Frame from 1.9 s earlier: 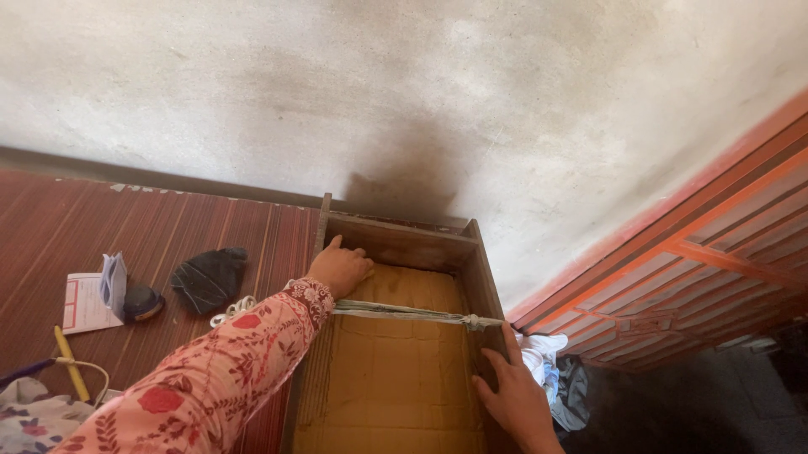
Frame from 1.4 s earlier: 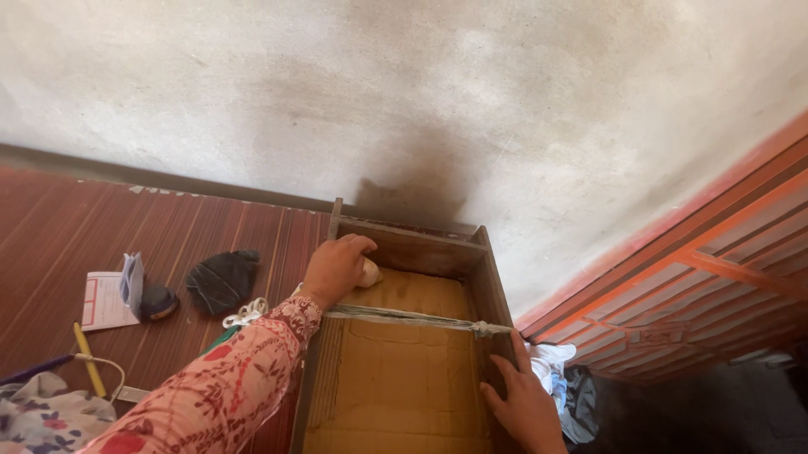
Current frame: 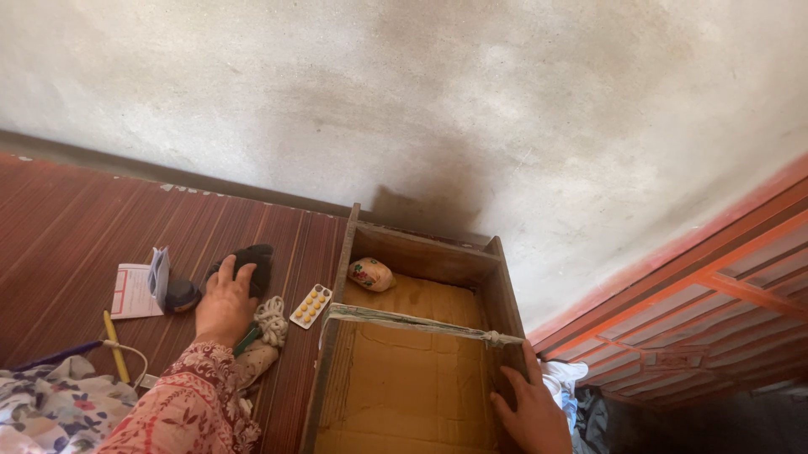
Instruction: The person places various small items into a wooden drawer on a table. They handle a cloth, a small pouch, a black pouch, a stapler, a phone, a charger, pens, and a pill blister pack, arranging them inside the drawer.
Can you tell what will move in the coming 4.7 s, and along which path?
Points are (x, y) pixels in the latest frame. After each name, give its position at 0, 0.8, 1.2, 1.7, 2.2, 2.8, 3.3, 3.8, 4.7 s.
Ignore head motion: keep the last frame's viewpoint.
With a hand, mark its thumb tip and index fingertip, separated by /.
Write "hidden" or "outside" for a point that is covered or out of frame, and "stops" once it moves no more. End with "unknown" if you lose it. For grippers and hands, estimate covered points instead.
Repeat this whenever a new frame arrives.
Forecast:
black pouch: (246, 269) (254, 267) (301, 257) (377, 292) (427, 276) (425, 294) (425, 291) (418, 285) (418, 285)
left hand: (249, 304)/(249, 265) (218, 269)/(230, 267) (271, 249)/(290, 251) (344, 306)/(357, 293) (403, 277)/(415, 261) (409, 300)/(415, 294) (405, 297)/(416, 298) (274, 304)/(294, 283) (247, 400)/(257, 383)

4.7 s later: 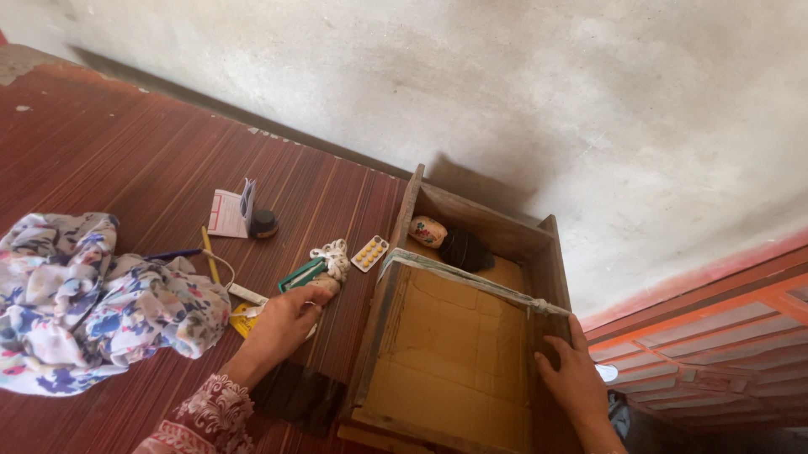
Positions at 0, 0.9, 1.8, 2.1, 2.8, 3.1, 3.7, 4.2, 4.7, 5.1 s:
small beige cloth pouch: (322, 289) hidden (334, 272) (382, 239) (502, 237) (521, 249) (501, 259) (517, 261) (506, 258) (506, 258)
left hand: (316, 311)/(324, 300) (338, 284)/(335, 281) (336, 279)/(328, 265) (383, 244)/(368, 234) (502, 234)/(496, 236) (525, 241)/(510, 251) (496, 257)/(483, 255) (513, 258)/(514, 260) (487, 266)/(488, 257) (422, 352)/(424, 314)

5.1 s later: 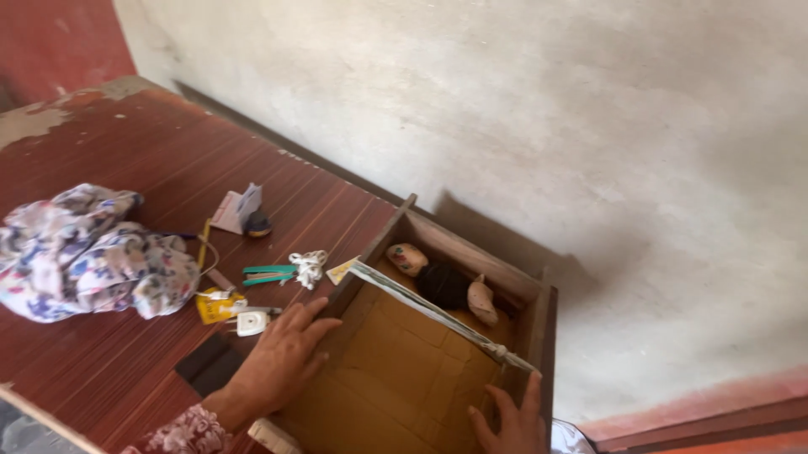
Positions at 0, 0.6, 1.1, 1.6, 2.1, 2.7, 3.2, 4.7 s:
green stapler: (269, 274) (269, 274) (269, 274) (269, 274) (278, 275) (269, 274) (260, 269) (402, 279)
left hand: (322, 358)/(334, 322) (321, 357)/(328, 333) (288, 341)/(299, 323) (233, 283)/(247, 268) (248, 287)/(260, 269) (244, 286)/(252, 272) (243, 270)/(255, 270) (403, 265)/(404, 264)
right hand: (473, 415)/(490, 390) (478, 404)/(495, 385) (393, 432)/(419, 405) (377, 427)/(408, 404) (369, 429)/(394, 415) stops

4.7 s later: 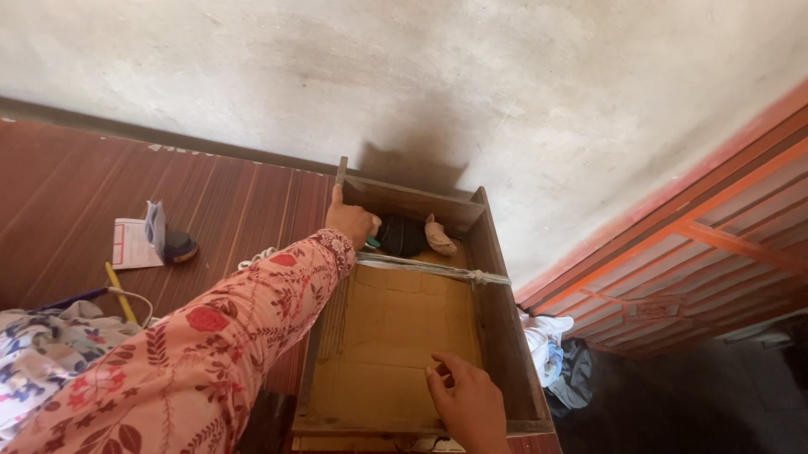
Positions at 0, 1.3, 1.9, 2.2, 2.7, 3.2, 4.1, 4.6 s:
black phone: (269, 419) (269, 419) (269, 419) (269, 419) (240, 432) (233, 416) (434, 322) (446, 314)
left hand: (367, 227)/(366, 226) (238, 272)/(239, 258) (226, 328)/(232, 325) (230, 338)/(238, 333) outside/(265, 385) (212, 453)/(248, 380) (423, 311)/(427, 326) (433, 298)/(428, 302)
right hand: (431, 374)/(435, 361) (432, 377)/(437, 365) (429, 378)/(435, 365) (428, 378)/(435, 366) (432, 377)/(438, 365) (429, 378)/(435, 366) (455, 383)/(452, 356) (490, 390)/(474, 369)

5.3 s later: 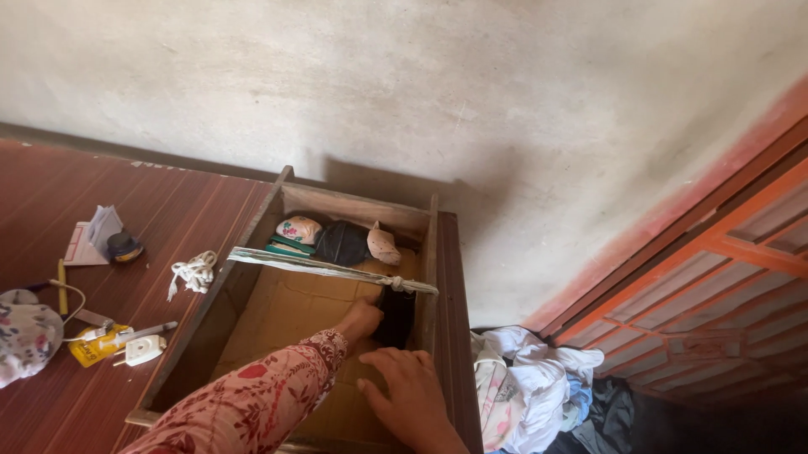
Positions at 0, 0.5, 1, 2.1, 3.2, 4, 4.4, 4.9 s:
black phone: (394, 317) (396, 319) (411, 316) stops
white floral cloth: (25, 334) (25, 334) (25, 334) (25, 334) outside outside stops
left hand: (376, 315)/(388, 297) (375, 317)/(384, 311) (323, 334)/(335, 319) (74, 356)/(71, 321) outside (15, 358)/(39, 339) (40, 360)/(49, 346) outside/(2, 312)
right hand: (363, 384)/(366, 359) (363, 385)/(367, 365) (365, 386)/(365, 364) (335, 404)/(342, 371) (369, 381)/(377, 358) (358, 389)/(372, 370) (339, 392)/(354, 373) (340, 394)/(355, 376)

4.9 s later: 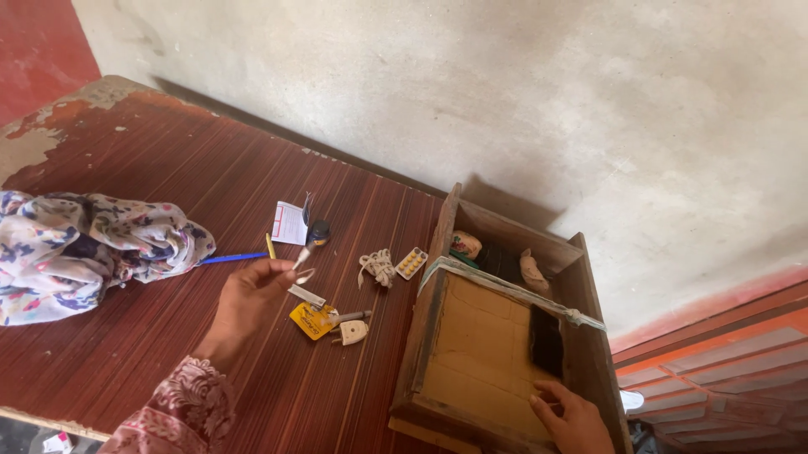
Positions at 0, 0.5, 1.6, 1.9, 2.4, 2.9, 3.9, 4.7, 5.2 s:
short white charger cable: (303, 270) (344, 280) (560, 351) (566, 353) (543, 343) (533, 344) stops
left hand: (290, 277)/(297, 277) (331, 272)/(335, 258) (574, 363)/(575, 358) (573, 375)/(580, 373) (554, 367)/(554, 365) (543, 362)/(553, 355) (370, 330)/(368, 317) (290, 289)/(289, 282) (244, 272)/(245, 256)
right hand: (535, 405)/(538, 391) (537, 406)/(541, 394) (557, 424)/(551, 406) (566, 428)/(560, 411) (579, 434)/(565, 416) (573, 434)/(559, 419) (549, 416)/(540, 402) (550, 405)/(548, 392) (551, 405)/(551, 393)

